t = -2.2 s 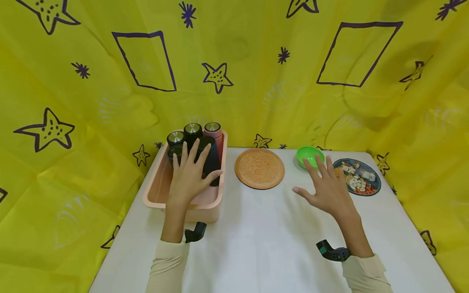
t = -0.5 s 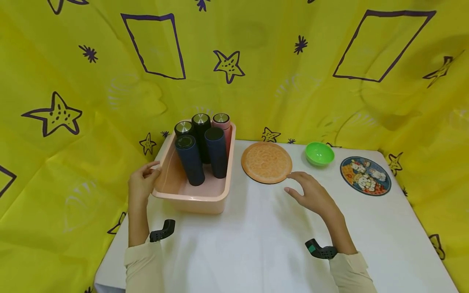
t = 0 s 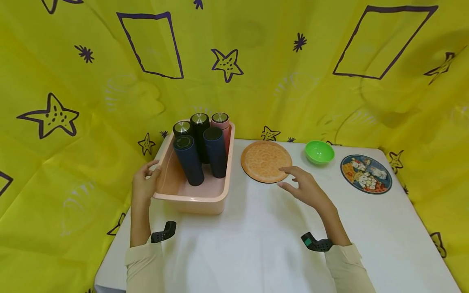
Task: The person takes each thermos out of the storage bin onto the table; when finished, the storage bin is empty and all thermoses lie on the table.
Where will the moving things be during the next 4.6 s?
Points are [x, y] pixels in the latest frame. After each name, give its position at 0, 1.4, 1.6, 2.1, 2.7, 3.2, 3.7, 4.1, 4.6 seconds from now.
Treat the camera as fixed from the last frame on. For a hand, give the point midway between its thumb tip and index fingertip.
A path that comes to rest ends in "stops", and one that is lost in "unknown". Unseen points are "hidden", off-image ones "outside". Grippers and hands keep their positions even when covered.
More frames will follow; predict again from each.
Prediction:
navy thermos with plain black lid: [216, 152] [216, 152] [216, 152] [216, 152] [217, 155] [216, 154] [217, 152] [215, 144] [216, 134]
right hand: [282, 176] [220, 133] [220, 134] [218, 137] [215, 141] [216, 141] [216, 135] [216, 126] [218, 114]

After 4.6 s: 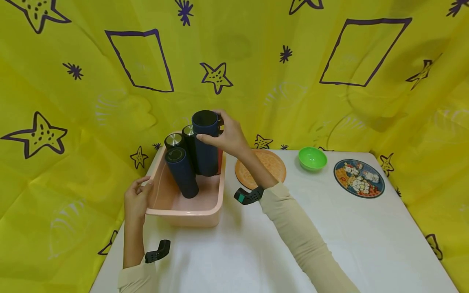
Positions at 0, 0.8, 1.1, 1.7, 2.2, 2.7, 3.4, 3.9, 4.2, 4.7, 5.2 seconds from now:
navy thermos with plain black lid: [207, 144] [233, 136] [248, 146] [280, 168] [301, 173] [310, 172] stops
right hand: [208, 125] [237, 116] [253, 128] [286, 155] [310, 160] [321, 159] [319, 159] [319, 159] [320, 159] [323, 154] [320, 143]

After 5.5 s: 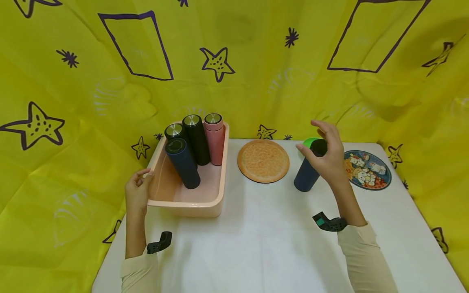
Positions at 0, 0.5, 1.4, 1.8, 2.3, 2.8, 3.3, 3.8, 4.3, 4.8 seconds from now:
right hand: [310, 135] [275, 138] [221, 133] [197, 139] [190, 146] [188, 150] [186, 153] [183, 154] stops

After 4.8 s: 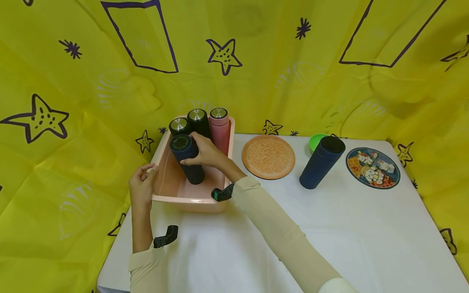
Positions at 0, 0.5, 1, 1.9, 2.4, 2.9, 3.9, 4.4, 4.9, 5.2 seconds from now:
navy thermos with printed lid: [188, 160] [188, 158] [183, 154] [188, 135] [205, 132] [231, 144] [291, 172] [324, 183] [350, 178] [352, 173]
right hand: [187, 151] [188, 149] [183, 144] [190, 120] [209, 118] [235, 133] [303, 167] [338, 178] [363, 173] [366, 165]

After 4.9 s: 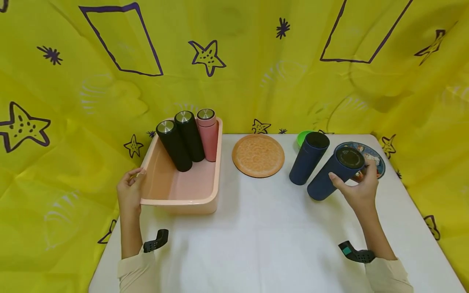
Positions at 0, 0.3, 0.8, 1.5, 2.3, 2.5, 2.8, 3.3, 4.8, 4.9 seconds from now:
navy thermos with printed lid: [334, 173] [337, 168] [334, 163] [331, 162] [331, 163] [331, 162] [331, 163] [327, 164] stops
right hand: [347, 166] [349, 159] [345, 154] [343, 153] [343, 155] [343, 155] [344, 156] [347, 156] [336, 111] [322, 108]

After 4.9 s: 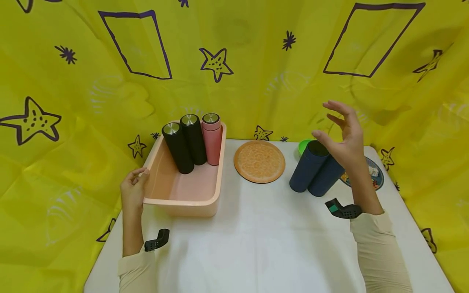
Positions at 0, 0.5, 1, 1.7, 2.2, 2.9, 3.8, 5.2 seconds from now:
right hand: [326, 116] [265, 120] [223, 127] [190, 130] [178, 132] [173, 131] [171, 137] [178, 143]

